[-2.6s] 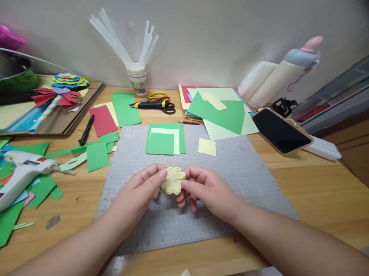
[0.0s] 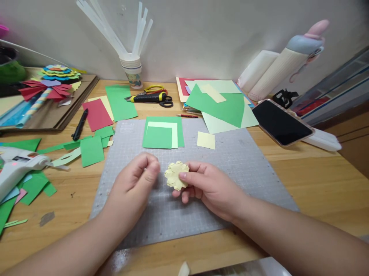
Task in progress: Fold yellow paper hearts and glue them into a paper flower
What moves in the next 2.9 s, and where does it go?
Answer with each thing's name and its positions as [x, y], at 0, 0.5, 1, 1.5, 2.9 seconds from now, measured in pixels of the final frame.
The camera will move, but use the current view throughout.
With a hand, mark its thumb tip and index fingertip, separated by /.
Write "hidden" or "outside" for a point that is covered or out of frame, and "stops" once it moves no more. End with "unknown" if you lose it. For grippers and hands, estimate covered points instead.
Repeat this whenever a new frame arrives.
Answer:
left hand: [158, 162]/[157, 177] [175, 177]/[170, 190] [167, 176]/[174, 176] [170, 178]/[176, 180] [163, 166]/[164, 164]
right hand: [175, 174]/[175, 179] [172, 180]/[176, 185] [176, 177]/[178, 182] [178, 180]/[180, 183] [180, 172]/[183, 177]

